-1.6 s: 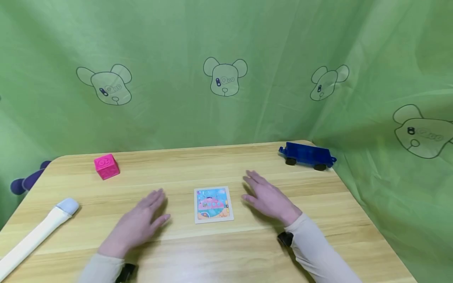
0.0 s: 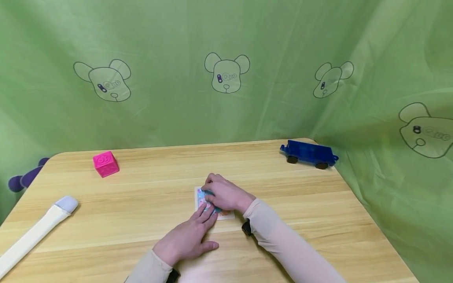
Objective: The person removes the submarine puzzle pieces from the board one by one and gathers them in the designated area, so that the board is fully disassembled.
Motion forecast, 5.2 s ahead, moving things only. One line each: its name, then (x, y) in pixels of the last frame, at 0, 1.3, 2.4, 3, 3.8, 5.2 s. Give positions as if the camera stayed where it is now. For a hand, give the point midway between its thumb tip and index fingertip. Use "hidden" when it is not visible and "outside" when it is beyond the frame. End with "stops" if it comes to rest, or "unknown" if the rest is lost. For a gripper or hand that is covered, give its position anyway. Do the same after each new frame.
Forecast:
blue and pink corner puzzle piece: (202, 193) (203, 192) (232, 173) (237, 170) hidden (237, 169)
right hand: (215, 192) (214, 186) (241, 169) (248, 165) (237, 169) (219, 192)

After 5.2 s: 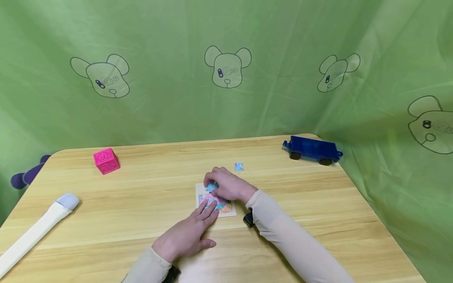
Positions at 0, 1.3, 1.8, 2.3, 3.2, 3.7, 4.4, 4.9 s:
light blue edge puzzle piece: (212, 187) (218, 183) (247, 168) (258, 167) stops
right hand: (220, 189) (228, 177) (258, 163) (269, 161) (264, 160) (239, 182) (231, 191) (230, 187)

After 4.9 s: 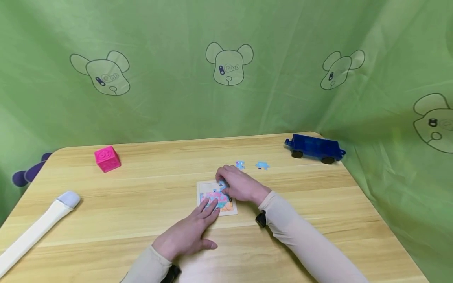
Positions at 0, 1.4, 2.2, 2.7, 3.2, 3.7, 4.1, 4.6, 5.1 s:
light blue corner puzzle piece: (223, 186) (281, 170) (286, 168) stops
right hand: (231, 186) (289, 164) (294, 163) (293, 164) (266, 169) (229, 189) (220, 192) stops

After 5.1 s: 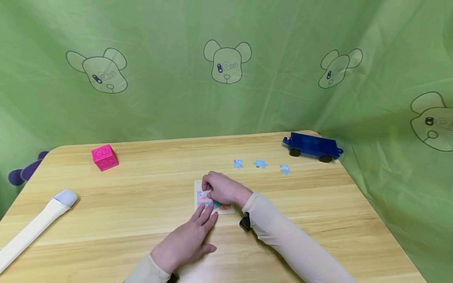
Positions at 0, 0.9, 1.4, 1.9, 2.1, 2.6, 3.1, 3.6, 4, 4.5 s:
pink edge puzzle piece: (205, 195) (208, 192) (233, 178) (241, 179) stops
right hand: (217, 192) (221, 186) (247, 175) (254, 175) (253, 174) (249, 170) (227, 190) (223, 191) (224, 191) (223, 186)

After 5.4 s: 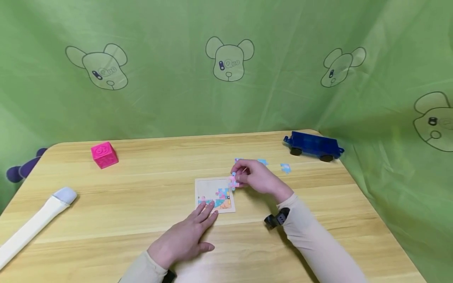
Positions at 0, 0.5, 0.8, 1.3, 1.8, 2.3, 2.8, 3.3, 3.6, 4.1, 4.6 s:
pink cross-shaped puzzle piece: (234, 182) (259, 178) (265, 178) stops
blue and pink edge puzzle piece: (224, 194) (224, 194) (224, 194) (224, 194) (224, 194) (224, 194) (224, 194) (223, 193) (223, 191) (223, 192) (244, 182)
right hand: (246, 175) (270, 171) (277, 172) (276, 172) (270, 168) (245, 184) (232, 192) (232, 193) (232, 192) (233, 188) (254, 177)

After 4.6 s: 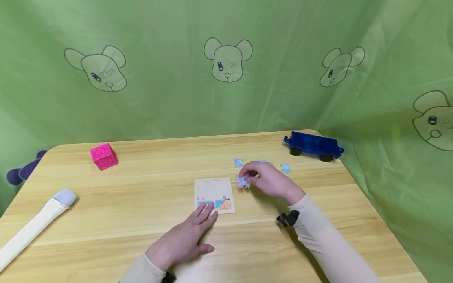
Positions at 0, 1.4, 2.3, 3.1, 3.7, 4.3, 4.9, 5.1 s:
blue and pink edge puzzle piece: (243, 182) (288, 182) hidden (288, 183) stops
right hand: (253, 177) (298, 176) (264, 178) (225, 197) (223, 198) (218, 199) (216, 197) (217, 194)

